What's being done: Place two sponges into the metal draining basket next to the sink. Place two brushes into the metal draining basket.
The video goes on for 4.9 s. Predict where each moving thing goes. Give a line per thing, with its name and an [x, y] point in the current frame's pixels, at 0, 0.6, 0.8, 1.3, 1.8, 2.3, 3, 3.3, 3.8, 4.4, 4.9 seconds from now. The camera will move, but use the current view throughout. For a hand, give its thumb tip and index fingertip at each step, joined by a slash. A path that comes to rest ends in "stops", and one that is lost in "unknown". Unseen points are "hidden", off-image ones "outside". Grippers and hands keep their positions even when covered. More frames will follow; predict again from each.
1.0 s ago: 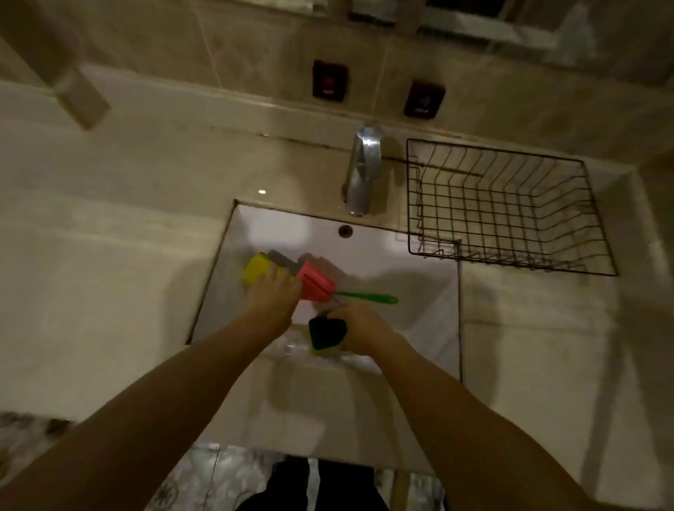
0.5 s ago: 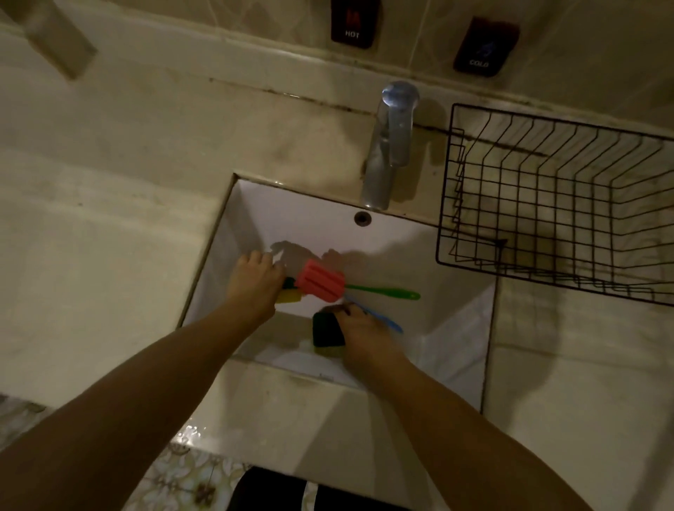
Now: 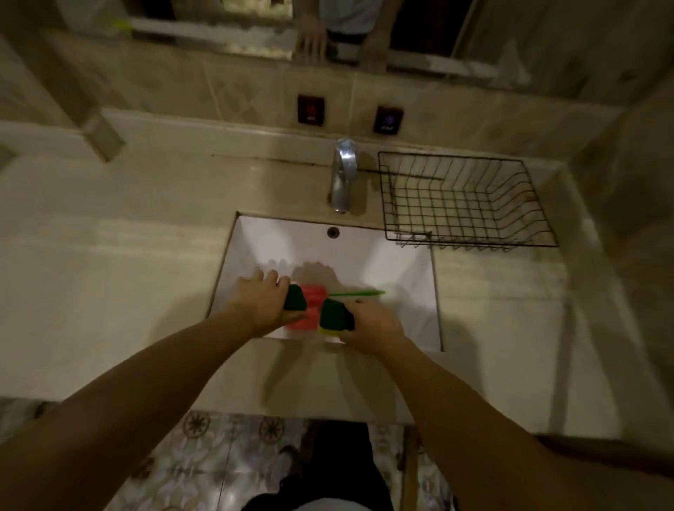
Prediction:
yellow and green sponge: [294, 298] [392, 231] [410, 208] [412, 201] [434, 174] [431, 183] [422, 182] [422, 183] [412, 183] stops
yellow and green sponge: [337, 316] [444, 237] [446, 206] [401, 192] hidden hidden hidden hidden [412, 198] stops
red sponge brush with green handle: [331, 295] [331, 295] [331, 295] [331, 295] [331, 295] [331, 295] [331, 295] [331, 295] [331, 295] [334, 302] [333, 312]
red sponge brush with blue handle: [307, 321] [307, 321] [307, 321] [307, 321] [307, 321] [307, 321] [307, 321] [307, 321] [307, 321] [320, 330] [320, 334]
left hand: [305, 314]/[280, 285] [398, 248]/[390, 209] [414, 219]/[407, 186] [422, 211]/[403, 188] [440, 189]/[427, 158] [416, 203]/[425, 168] [415, 197]/[405, 170] [410, 202]/[405, 164] [387, 220]/[381, 218] [347, 301]/[352, 304] [347, 313]/[346, 309]
right hand: [340, 333]/[345, 315] [453, 254]/[454, 218] [459, 217]/[457, 187] [422, 190]/[415, 181] [461, 200]/[453, 192] [456, 217]/[451, 207] [432, 196]/[428, 192] [434, 206]/[433, 201] [398, 208]/[397, 217] [357, 299]/[358, 304] [344, 313]/[346, 318]

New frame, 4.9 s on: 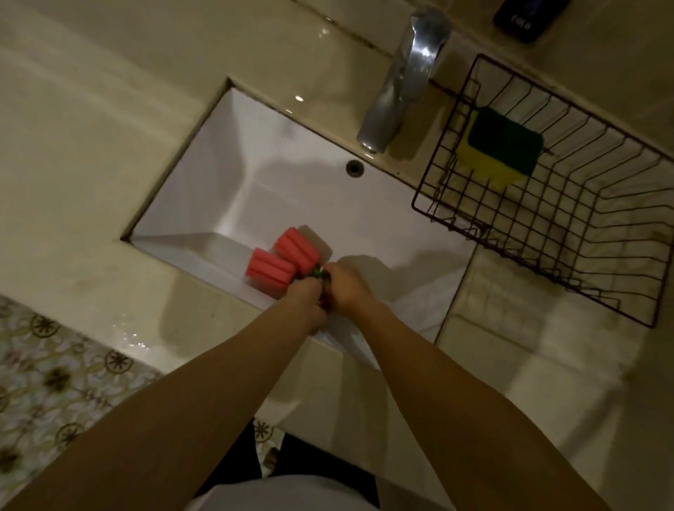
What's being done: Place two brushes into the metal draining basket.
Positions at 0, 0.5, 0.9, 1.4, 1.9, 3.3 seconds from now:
red sponge brush with green handle: [314, 268] [354, 260] [440, 262] [515, 205] [485, 199] [495, 192]
red sponge brush with blue handle: [292, 282] [307, 278] [369, 290] [442, 234] [467, 244] [471, 231]
left hand: [327, 281]/[329, 273] [325, 307]/[334, 306] [392, 311]/[372, 336] [463, 232]/[465, 257] [496, 231]/[524, 250] [525, 247]/[523, 268]
right hand: [323, 279]/[323, 286] [360, 299]/[352, 294] [453, 298]/[445, 300] [545, 235]/[532, 212] [500, 212]/[499, 197] [513, 213]/[497, 197]

